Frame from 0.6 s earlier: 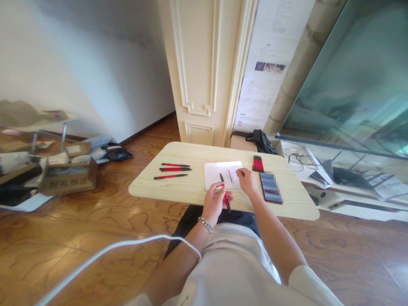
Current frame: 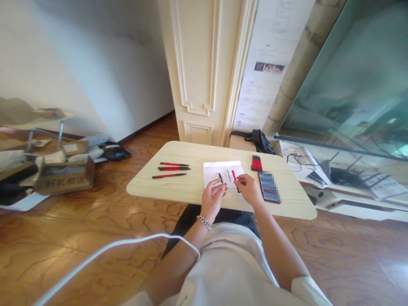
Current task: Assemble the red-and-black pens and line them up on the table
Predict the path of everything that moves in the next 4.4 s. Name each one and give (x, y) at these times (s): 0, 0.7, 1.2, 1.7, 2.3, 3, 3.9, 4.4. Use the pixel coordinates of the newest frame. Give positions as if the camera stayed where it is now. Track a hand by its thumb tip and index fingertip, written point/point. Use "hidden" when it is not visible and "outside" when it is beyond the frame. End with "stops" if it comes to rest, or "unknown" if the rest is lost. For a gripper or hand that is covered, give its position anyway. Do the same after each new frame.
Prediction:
red-and-black pen (barrel): (235, 179) (239, 178) (238, 177) (240, 173) (220, 180) (222, 182) (225, 184) (225, 184)
left hand: (225, 186)/(222, 181) (211, 185)/(210, 182) (212, 189)/(211, 186) (217, 188)/(217, 186) (225, 185)/(225, 183) (226, 187)/(226, 182) (227, 189)/(229, 184) (228, 189)/(229, 184)
right hand: (235, 182)/(236, 181) (248, 178)/(246, 179) (239, 174)/(240, 177) (239, 171)/(239, 174) (235, 174)/(233, 174) (236, 177)/(234, 177) (230, 178)/(227, 176) (229, 179)/(226, 177)

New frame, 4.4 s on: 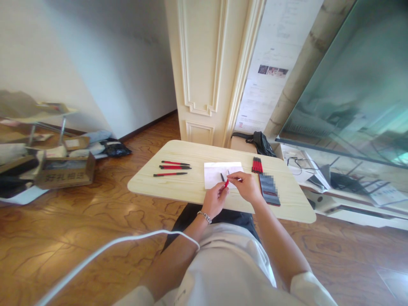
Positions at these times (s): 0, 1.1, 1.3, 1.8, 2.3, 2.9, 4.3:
thin pen refill: (228, 173) (232, 170) (235, 164) (229, 171) (228, 174) stops
right hand: (231, 179)/(227, 178) (231, 170)/(231, 172) (237, 161)/(235, 159) (229, 172)/(228, 171) (227, 177)/(227, 178) (230, 175)/(230, 176) (229, 168)/(228, 166)

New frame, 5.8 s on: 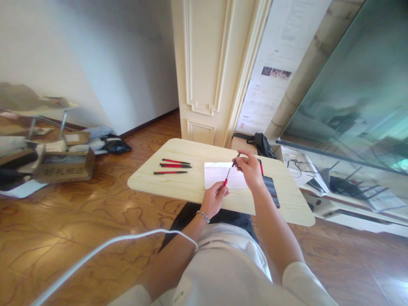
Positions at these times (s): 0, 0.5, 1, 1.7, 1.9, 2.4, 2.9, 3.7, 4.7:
red-and-black pen (barrel): (224, 184) (225, 184) (225, 187) (227, 187) (227, 187) (228, 190) (228, 188) (216, 180) (247, 186)
black pen tip section: (235, 161) (231, 164) (229, 173) (232, 177) (230, 177) (230, 180) (230, 179) (201, 176) (238, 195)
left hand: (227, 188)/(227, 184) (227, 188)/(228, 184) (227, 188)/(230, 188) (230, 191)/(228, 192) (231, 191)/(229, 192) (231, 192)/(230, 193) (231, 191)/(230, 193) (220, 182)/(219, 181) (212, 184)/(213, 182)
right hand: (238, 158)/(239, 153) (233, 164)/(232, 158) (231, 173)/(229, 167) (231, 174)/(231, 180) (235, 172)/(230, 174) (233, 174)/(231, 176) (232, 176)/(229, 178) (231, 187)/(229, 187) (258, 175)/(253, 180)

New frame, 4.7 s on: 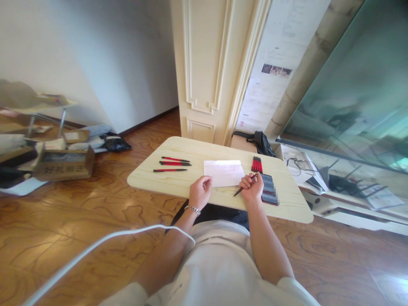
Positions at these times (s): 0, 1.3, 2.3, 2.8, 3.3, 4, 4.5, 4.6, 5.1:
red-and-black pen (barrel): (246, 184) (228, 176) (229, 177) (226, 178) (226, 178) (251, 178) (252, 177) (253, 176) (228, 172)
black pen tip section: (238, 192) (216, 178) (216, 179) (215, 180) (215, 180) (240, 187) (244, 183) (245, 182) (222, 162)
left hand: (212, 182)/(213, 180) (208, 184)/(210, 184) (208, 184)/(210, 184) (208, 184)/(210, 184) (208, 184)/(210, 183) (208, 184)/(210, 183) (208, 181)/(210, 180) (208, 181)/(209, 179) (231, 176)/(232, 177)
right hand: (257, 173)/(253, 177) (220, 174)/(223, 176) (219, 177)/(219, 179) (219, 179)/(218, 181) (218, 179)/(218, 181) (265, 168)/(253, 176) (267, 164)/(265, 165) (265, 166)/(265, 167) (237, 184)/(239, 184)

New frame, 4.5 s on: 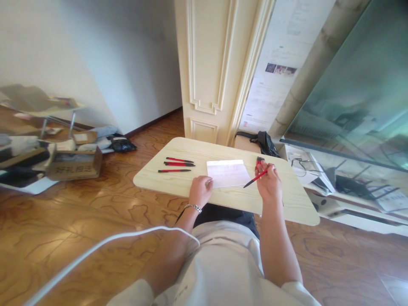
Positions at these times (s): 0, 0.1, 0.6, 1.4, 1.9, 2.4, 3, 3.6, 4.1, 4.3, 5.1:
red-and-black pen (barrel): (256, 178) (257, 177) (232, 172) hidden hidden hidden (267, 165) stops
black pen tip section: (248, 184) (249, 183) (226, 163) hidden hidden hidden hidden hidden hidden hidden hidden
red-and-black pen: (175, 171) (175, 171) (175, 171) (175, 171) (175, 171) (175, 171) (175, 171) (177, 170) (223, 168) (233, 171) (230, 180)
black pen tip section: hidden hidden hidden hidden hidden hidden (186, 170) (185, 168) (222, 160) (231, 163) (229, 171)
left hand: (212, 182)/(214, 181) (212, 181)/(213, 180) (235, 177)/(236, 178) (221, 177)/(220, 173) (216, 177)/(215, 175) (216, 177)/(215, 175) (193, 175)/(194, 173) (174, 171)/(175, 173) (227, 174)/(226, 173) (228, 183)/(228, 179) (217, 180)/(217, 178)
right hand: (272, 165)/(269, 165) (269, 166)/(269, 167) (241, 185)/(243, 185) unknown

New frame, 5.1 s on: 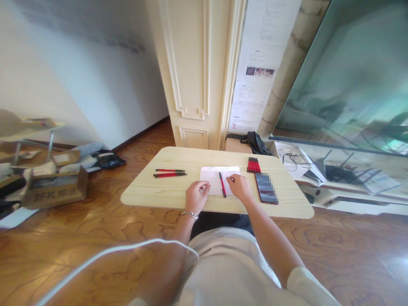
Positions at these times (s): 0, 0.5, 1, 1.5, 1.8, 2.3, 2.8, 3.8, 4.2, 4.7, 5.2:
red-and-black pen: (222, 184) (224, 186) (222, 193) (222, 194) (223, 194) (223, 194) (224, 194) (224, 194) (222, 198) stops
black pen tip section: (221, 176) (220, 173) (222, 176) (225, 179) (225, 180) (226, 180) (226, 179) (227, 178) (229, 170) (217, 177) (216, 179)
left hand: (209, 187)/(209, 185) (210, 186)/(211, 185) (226, 184)/(225, 188) (226, 186)/(225, 191) (227, 187)/(227, 191) (226, 187)/(227, 191) (226, 187)/(227, 191) (226, 187)/(228, 186) (227, 187)/(227, 188) (221, 185)/(223, 187) (222, 185)/(223, 187)
right hand: (227, 178)/(228, 181) (220, 175)/(224, 177) (223, 176)/(220, 178) (227, 175)/(222, 178) (227, 176)/(224, 177) (227, 175)/(226, 176) (227, 175)/(224, 177) (226, 177)/(226, 177) (232, 168)/(230, 166) (217, 179)/(219, 180) (223, 172)/(222, 175)

